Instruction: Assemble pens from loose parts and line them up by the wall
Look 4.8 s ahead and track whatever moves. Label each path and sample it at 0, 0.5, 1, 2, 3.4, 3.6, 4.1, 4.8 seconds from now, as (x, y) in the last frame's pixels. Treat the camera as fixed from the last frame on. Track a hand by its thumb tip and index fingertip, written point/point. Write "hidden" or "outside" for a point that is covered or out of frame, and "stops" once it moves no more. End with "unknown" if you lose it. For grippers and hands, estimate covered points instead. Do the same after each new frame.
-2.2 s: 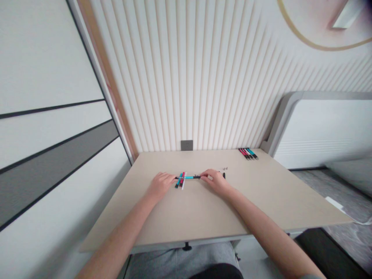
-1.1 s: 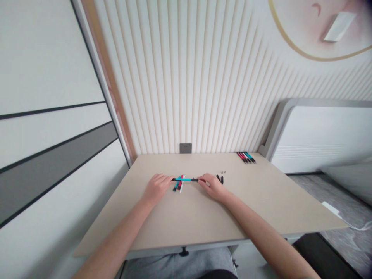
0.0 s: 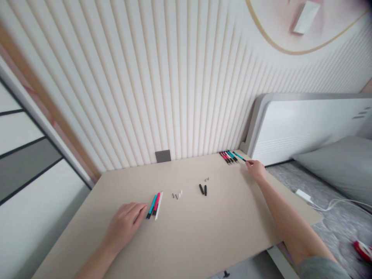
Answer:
blue pen with black grip: (239, 157) (236, 153) (235, 153) (236, 165) stops
blue pen barrel: (152, 206) (152, 206) (152, 206) (152, 205) (155, 208) (155, 209) (159, 208) (156, 205)
small white pen clicker part: (181, 192) (181, 192) (181, 192) hidden (167, 206) (165, 207) hidden hidden
left hand: (145, 211)/(147, 208) (145, 209)/(147, 206) (146, 210)/(148, 208) (150, 220)/(156, 209) (147, 215)/(154, 210) (147, 216)/(154, 211) (151, 218)/(155, 212) (145, 213)/(150, 209)
right hand: (247, 163)/(247, 163) (241, 159)/(241, 160) (240, 160)/(239, 161) (183, 184)/(182, 184) (171, 205)/(169, 205) (169, 208)/(166, 205) (168, 210)/(166, 209) (180, 195)/(179, 193)

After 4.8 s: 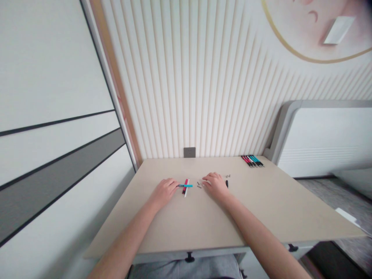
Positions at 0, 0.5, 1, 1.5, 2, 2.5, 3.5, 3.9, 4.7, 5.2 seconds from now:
white ink refill: (187, 188) (187, 188) (187, 188) (187, 188) (187, 188) (187, 189) (191, 195) (190, 194) (195, 184) (195, 186)
small white pen clicker part: (202, 183) (205, 183) (195, 186) hidden hidden hidden hidden hidden hidden hidden
right hand: (204, 182)/(203, 181) (207, 184)/(205, 184) (197, 187)/(196, 188) (196, 187)/(192, 183) (191, 195)/(186, 193) (191, 200)/(186, 198) (191, 201)/(187, 200) (190, 199)/(190, 200) (202, 185)/(198, 184) (200, 187)/(195, 184)

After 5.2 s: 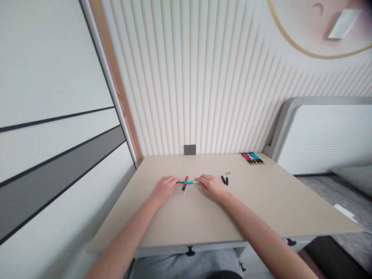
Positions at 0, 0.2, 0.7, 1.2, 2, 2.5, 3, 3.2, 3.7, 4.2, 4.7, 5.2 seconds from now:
white ink refill: (195, 183) (197, 183) (195, 189) (196, 181) (197, 184) (195, 178) (196, 181) (196, 180) (193, 175) (194, 177) (195, 178) (196, 181)
right hand: (200, 183)/(195, 181) (199, 184)/(192, 177) (202, 186)/(200, 184) (202, 181)/(203, 183) (197, 185)/(194, 182) (202, 180)/(199, 178) (202, 181)/(200, 183) (201, 181)/(201, 186) (203, 181)/(204, 183) (206, 177)/(205, 178) (204, 178)/(203, 180) (201, 181)/(199, 179)

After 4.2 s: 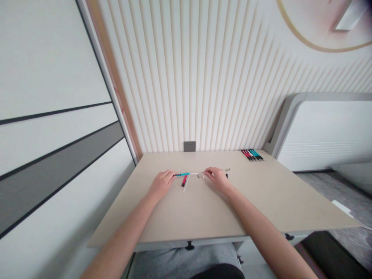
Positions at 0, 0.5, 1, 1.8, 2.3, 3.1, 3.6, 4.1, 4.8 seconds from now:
black pen grip: (223, 176) (223, 176) (223, 176) (215, 172) (211, 169) (202, 173) (198, 175) stops
right hand: (205, 173)/(204, 175) (203, 175)/(203, 176) (200, 178)/(199, 176) (223, 172)/(222, 174) (214, 166)/(214, 168) (207, 171)/(206, 172) (203, 176)/(202, 173) (200, 177)/(199, 177) (201, 178)/(200, 180)

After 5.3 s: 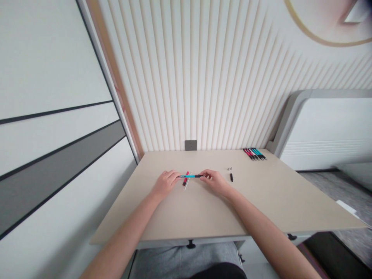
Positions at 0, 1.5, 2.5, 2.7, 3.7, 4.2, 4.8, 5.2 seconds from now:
silver pen tip: (228, 169) (228, 169) (227, 168) (222, 167) (202, 174) stops
right hand: (201, 178)/(200, 178) (201, 179)/(200, 180) (231, 169)/(228, 169) (223, 167)/(223, 168) (204, 175)/(203, 174) (204, 176)/(202, 175) (204, 173)/(205, 182) (205, 173)/(205, 185)

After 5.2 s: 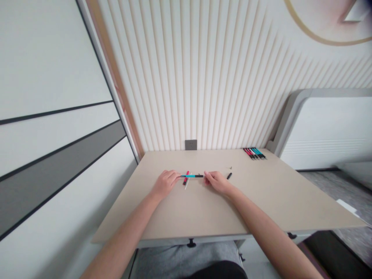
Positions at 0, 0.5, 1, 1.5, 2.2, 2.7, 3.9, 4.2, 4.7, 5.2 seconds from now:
right hand: (205, 173)/(205, 185) (205, 174)/(204, 182) (204, 175)/(204, 182) (204, 176)/(207, 186) (202, 178)/(200, 176) (202, 177)/(201, 176) (201, 177)/(200, 177) (201, 176)/(200, 175) (203, 175)/(200, 173) (202, 180)/(198, 179)

